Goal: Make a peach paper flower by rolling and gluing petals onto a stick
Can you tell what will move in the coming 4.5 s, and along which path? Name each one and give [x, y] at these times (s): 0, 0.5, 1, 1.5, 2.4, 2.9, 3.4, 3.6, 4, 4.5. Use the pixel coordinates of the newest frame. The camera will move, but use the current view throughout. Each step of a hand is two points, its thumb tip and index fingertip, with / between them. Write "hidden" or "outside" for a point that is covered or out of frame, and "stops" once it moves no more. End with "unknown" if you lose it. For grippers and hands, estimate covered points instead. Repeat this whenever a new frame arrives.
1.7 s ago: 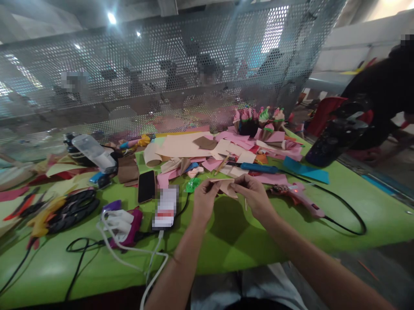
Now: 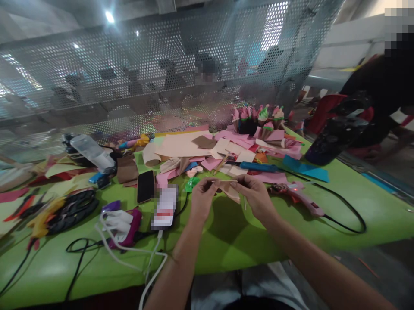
right hand: [230, 183]/[232, 185] [231, 182]/[234, 184] [231, 182]/[233, 184] [231, 182]/[234, 182] [230, 184]/[231, 185] [225, 184]/[227, 186] [220, 180]/[224, 182] [223, 182]/[225, 183] [226, 182]/[227, 183] [226, 181]/[227, 183]

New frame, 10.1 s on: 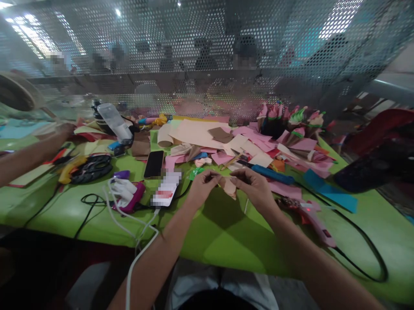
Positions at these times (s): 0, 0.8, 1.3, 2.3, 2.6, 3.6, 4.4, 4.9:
small peach paper petal: [228, 185] [228, 185] [230, 187] [231, 188] [230, 188] [235, 194] [232, 187] [229, 189]
left hand: [222, 177]/[220, 178] [224, 179]/[224, 181] [226, 179]/[228, 187] [224, 180]/[224, 180] [223, 179]/[221, 180] [226, 182]/[224, 184] [223, 179]/[222, 180] [225, 181]/[223, 181]

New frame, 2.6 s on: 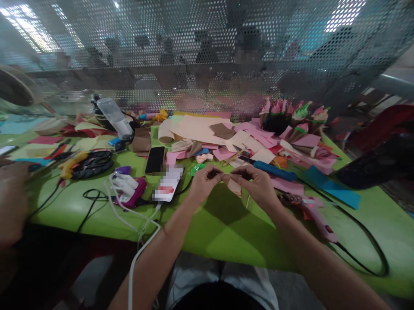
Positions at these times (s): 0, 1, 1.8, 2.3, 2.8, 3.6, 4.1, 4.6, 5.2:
small peach paper petal: [232, 183] [237, 190] [234, 183] [231, 184] [231, 184] [230, 180] [231, 181] [229, 183] [231, 180]
left hand: [224, 175]/[223, 176] [228, 178]/[225, 180] [225, 175]/[224, 176] [226, 177]/[225, 177] [226, 175]/[223, 176] [228, 173]/[227, 181] [225, 176]/[228, 176] [228, 176]/[224, 190] [228, 177]/[225, 185]
right hand: [231, 177]/[232, 176] [228, 178]/[229, 181] [230, 176]/[232, 179] [231, 176]/[233, 179] [231, 177]/[231, 179] [232, 179]/[232, 179] [233, 175]/[229, 176] [232, 181]/[225, 183] [229, 182]/[231, 178]

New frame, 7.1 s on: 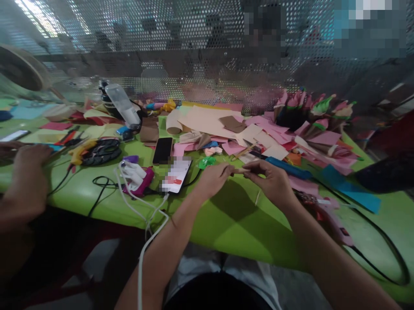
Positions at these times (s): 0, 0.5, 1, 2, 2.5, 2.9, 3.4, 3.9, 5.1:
small peach paper petal: [240, 171] [240, 167] [240, 168] [240, 169] [236, 166] [234, 164] stops
left hand: [233, 167]/[231, 176] [231, 164]/[228, 174] [234, 166]/[232, 171] [227, 163]/[228, 168] [234, 163]/[235, 161] [239, 166]/[240, 163] [236, 165]/[237, 162] [234, 163]/[233, 161] [235, 163]/[233, 162]
right hand: [243, 172]/[243, 169] [246, 170]/[247, 166] [247, 170]/[247, 165] [250, 166]/[246, 158] [239, 175]/[245, 175] [240, 172]/[241, 173] [243, 170]/[242, 169] [241, 169]/[240, 168] [243, 169]/[245, 171]

